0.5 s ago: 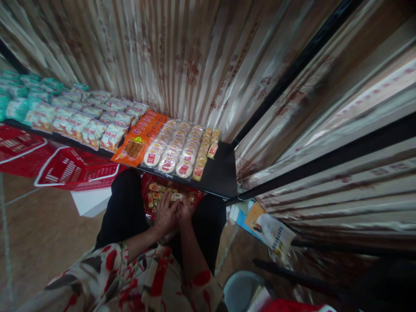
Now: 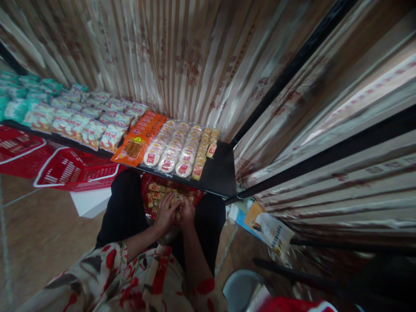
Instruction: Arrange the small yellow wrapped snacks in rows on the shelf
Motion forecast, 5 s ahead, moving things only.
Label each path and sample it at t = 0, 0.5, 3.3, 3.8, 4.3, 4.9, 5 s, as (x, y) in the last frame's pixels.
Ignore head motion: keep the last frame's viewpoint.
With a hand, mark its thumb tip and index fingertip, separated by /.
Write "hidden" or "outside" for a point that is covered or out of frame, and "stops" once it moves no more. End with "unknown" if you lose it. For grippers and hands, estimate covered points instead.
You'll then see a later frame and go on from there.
small yellow wrapped snack: (177, 198) (178, 201) (165, 198) (166, 202) (168, 201) (181, 198) (187, 196)
left hand: (171, 209)/(181, 201) (172, 208)/(176, 199) (160, 199)/(158, 194) (163, 200)/(162, 194) (164, 200)/(162, 198) (176, 198)/(176, 197) (181, 197)/(181, 195)

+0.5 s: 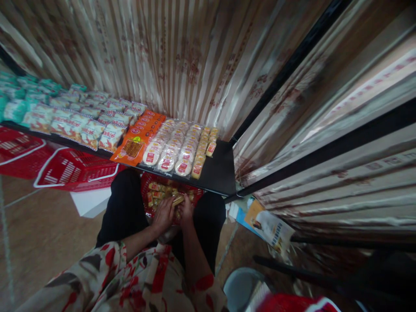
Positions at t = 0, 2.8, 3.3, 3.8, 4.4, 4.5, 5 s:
small yellow wrapped snack: (177, 200) (165, 197) (166, 201) (168, 200) (181, 197) (186, 195) (208, 189)
left hand: (172, 207)/(176, 198) (160, 198)/(158, 193) (163, 199)/(162, 194) (163, 199)/(162, 197) (176, 197)/(176, 196) (181, 196)/(181, 194) (199, 191)/(204, 186)

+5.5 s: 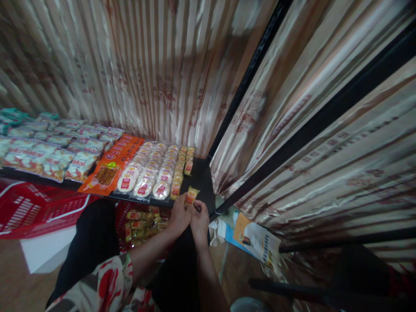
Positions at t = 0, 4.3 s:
small yellow wrapped snack: (191, 197) (187, 171)

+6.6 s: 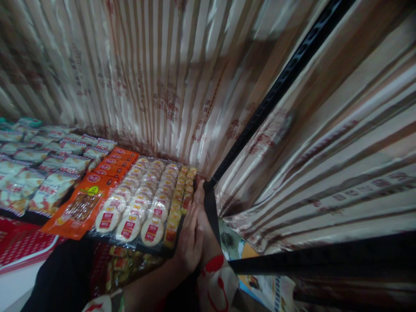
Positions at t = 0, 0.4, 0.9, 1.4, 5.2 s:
left hand: (197, 228)/(198, 208) (178, 234)/(186, 218) (180, 246)/(190, 231) (163, 270)/(173, 255) (140, 302)/(150, 282)

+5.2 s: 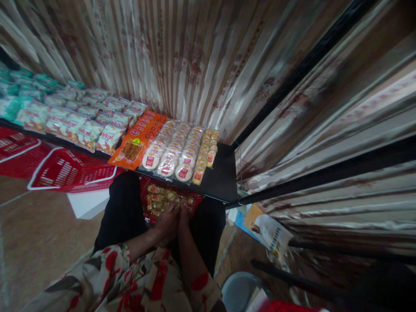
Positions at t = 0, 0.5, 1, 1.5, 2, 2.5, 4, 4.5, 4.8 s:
small yellow wrapped snack: hidden hidden (177, 204) (176, 204) (175, 205) (173, 205) (169, 205) stops
left hand: (176, 216)/(182, 208) (174, 213)/(179, 204) (167, 210)/(175, 200) (170, 210)/(173, 202) (169, 209)/(172, 203) (168, 208)/(172, 205) (166, 203)/(166, 201) (162, 199)/(158, 195) (162, 199)/(158, 195)

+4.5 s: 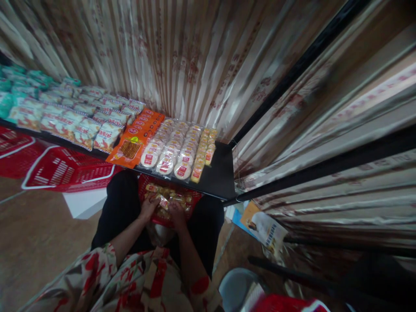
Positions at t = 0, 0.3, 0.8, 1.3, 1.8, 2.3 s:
small yellow wrapped snack: (164, 204) (165, 203) (171, 200) (189, 202) (209, 189) (213, 178)
left hand: (161, 197)/(157, 193) (161, 197)/(157, 194) (169, 200)/(167, 197) (184, 200)/(186, 197) (201, 194)/(205, 190) (209, 193)/(211, 183)
right hand: (168, 204)/(169, 204) (167, 208)/(169, 206) (170, 208)/(172, 203) (187, 209)/(188, 206) (207, 195)/(209, 194) (213, 184)/(214, 182)

